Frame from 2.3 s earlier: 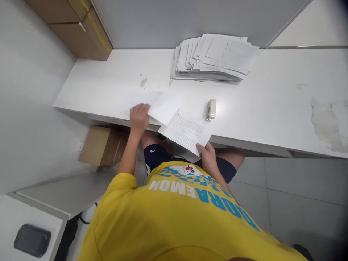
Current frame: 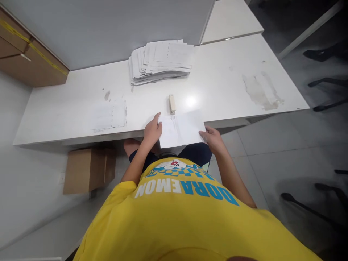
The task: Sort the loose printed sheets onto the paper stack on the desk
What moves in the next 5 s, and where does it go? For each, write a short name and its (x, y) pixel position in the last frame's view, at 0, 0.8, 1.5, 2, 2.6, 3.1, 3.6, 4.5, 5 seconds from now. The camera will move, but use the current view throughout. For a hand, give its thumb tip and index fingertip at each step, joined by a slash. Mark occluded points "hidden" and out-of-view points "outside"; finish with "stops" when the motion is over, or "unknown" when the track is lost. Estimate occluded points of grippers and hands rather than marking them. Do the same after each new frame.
set of printed sheets: (182, 129) (194, 115) (213, 84) (162, 44) (169, 54) stops
set of printed sheets: (110, 115) (110, 115) (110, 115) (110, 115) (110, 115) (123, 120) (133, 125) (138, 130) (149, 125)
left hand: (160, 122)/(160, 113) (172, 115)/(178, 111) (173, 112)/(180, 105) (174, 115)/(180, 109) (159, 116)/(159, 106) (137, 137)/(141, 133) (148, 145)/(153, 136) (118, 141)/(120, 141) (88, 138)/(86, 137)
right hand: (199, 132)/(198, 128) (210, 121)/(209, 118) (229, 95)/(228, 94) (179, 52)/(180, 48) unknown

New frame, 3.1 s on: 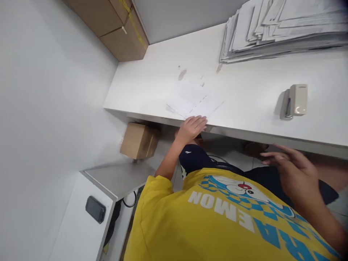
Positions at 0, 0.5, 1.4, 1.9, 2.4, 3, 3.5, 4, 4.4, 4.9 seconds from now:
set of printed sheets: (195, 102) (209, 110) (212, 118) (234, 116) (235, 120) (228, 131) (223, 133) (263, 113) (302, 113) (305, 105)
left hand: (204, 126)/(209, 122) (217, 141)/(228, 131) (179, 124)/(181, 124) (151, 111)/(149, 110) (147, 106)/(146, 103) (155, 127)/(157, 122) (206, 140)/(198, 133) (223, 117)/(209, 108) (238, 110)/(230, 107) (241, 109)/(236, 107)
right hand: (272, 155)/(273, 146) (223, 130)/(224, 134) (249, 135)/(247, 139) (253, 132)/(256, 137) (255, 134)/(257, 140) (254, 140)/(251, 140) (261, 142)/(243, 139) (317, 123)/(296, 120) (347, 120)/(334, 115) outside/(337, 120)

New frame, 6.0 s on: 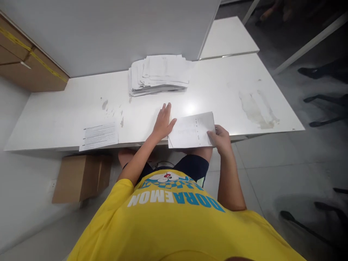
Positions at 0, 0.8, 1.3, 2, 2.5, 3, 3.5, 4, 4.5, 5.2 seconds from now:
set of printed sheets: (191, 130) (219, 124) (189, 58) (164, 73) hidden hidden hidden hidden hidden hidden
thick batch of printed sheets: hidden hidden (154, 72) (161, 78) (167, 72) (160, 53) (108, 128) stops
left hand: (176, 119)/(173, 105) (172, 121)/(171, 110) (138, 157)/(140, 151) (145, 83)/(139, 80) unknown
right hand: (208, 131)/(208, 128) (235, 129)/(238, 128) (204, 67)/(204, 63) (184, 80)/(187, 75) (183, 79)/(185, 73) (190, 74)/(189, 71) (198, 89)/(196, 85) (131, 148)/(126, 136) (153, 145)/(147, 141) (158, 140)/(151, 136)

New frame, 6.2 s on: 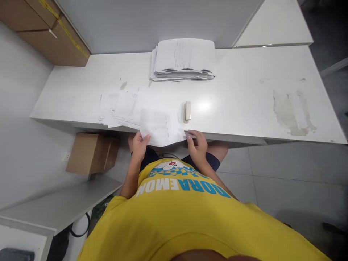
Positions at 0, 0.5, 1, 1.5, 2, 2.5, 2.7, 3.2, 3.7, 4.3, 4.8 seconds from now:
set of printed sheets: (162, 128) (207, 130) (186, 116) (199, 107) (205, 113) (199, 134) (199, 135) (203, 130) (208, 122) (247, 44) (182, 50)
left hand: (151, 136)/(148, 131) (170, 120)/(170, 120) (167, 117)/(166, 115) (169, 120)/(166, 113) (174, 120)/(173, 114) (179, 125)/(177, 119) (178, 125)/(177, 120) (180, 116)/(180, 116) (195, 116)/(201, 106) (194, 118)/(198, 109) (194, 120)/(196, 115)
right hand: (187, 138)/(186, 130) (209, 124)/(214, 112) (198, 120)/(199, 117) (206, 119)/(206, 115) (220, 123)/(220, 123) (215, 142)/(215, 141) (216, 141)/(216, 141) (221, 138)/(221, 137) (224, 131)/(224, 130) (265, 67)/(264, 65) (204, 57)/(212, 56)

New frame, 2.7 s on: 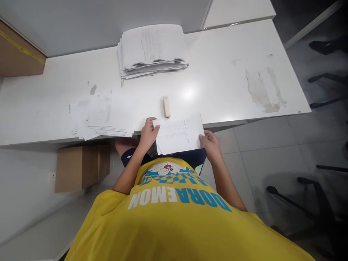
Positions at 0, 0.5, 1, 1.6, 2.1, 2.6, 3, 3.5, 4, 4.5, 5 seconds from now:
set of printed sheets: (179, 135) (181, 130) (185, 120) (204, 41) (147, 46) (152, 46) stops
set of printed sheets: hidden hidden hidden hidden hidden hidden (127, 120) (151, 125) (157, 130) (153, 133) (143, 132)
left hand: (159, 125)/(157, 120) (160, 115)/(159, 115) (174, 113)/(179, 101) (174, 115)/(177, 105) (175, 116)/(176, 111) (169, 117)/(170, 106) (140, 138)/(140, 127) (134, 136)/(129, 125) (127, 137)/(129, 133) (114, 144)/(117, 140) (149, 153)/(152, 147)
right hand: (199, 134)/(200, 133) (203, 130)/(203, 129) (205, 123)/(205, 121) (231, 53)/(230, 50) (173, 48)/(181, 45) (188, 127)/(187, 122) (156, 148)/(155, 144) (161, 135)/(161, 136) (174, 138)/(175, 144) (171, 135)/(172, 139) (163, 130)/(157, 128)

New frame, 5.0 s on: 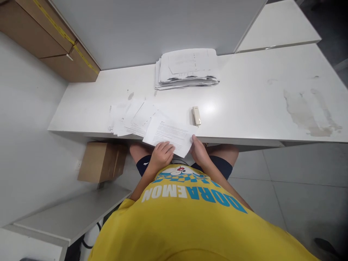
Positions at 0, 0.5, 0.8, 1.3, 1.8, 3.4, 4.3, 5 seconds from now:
set of printed sheets: (170, 134) (173, 133) (183, 139) (192, 142) (210, 133) (223, 64) (188, 63) (188, 63)
printed white sheet: hidden hidden hidden (153, 120) (153, 120) (153, 120) (153, 120) (163, 126)
left hand: (173, 155)/(176, 150) (154, 129)/(151, 120) (162, 134)/(162, 134) (169, 139)/(171, 139) (184, 137)/(184, 138) (199, 118)/(198, 105) (197, 122)/(200, 114) (167, 142)/(171, 134)
right hand: (191, 135)/(183, 133) (197, 136)/(192, 134) (205, 136)/(201, 136) (211, 141)/(209, 138) (230, 131)/(229, 126) (247, 64)/(249, 56) (227, 94)/(222, 93) (226, 108)/(220, 106)

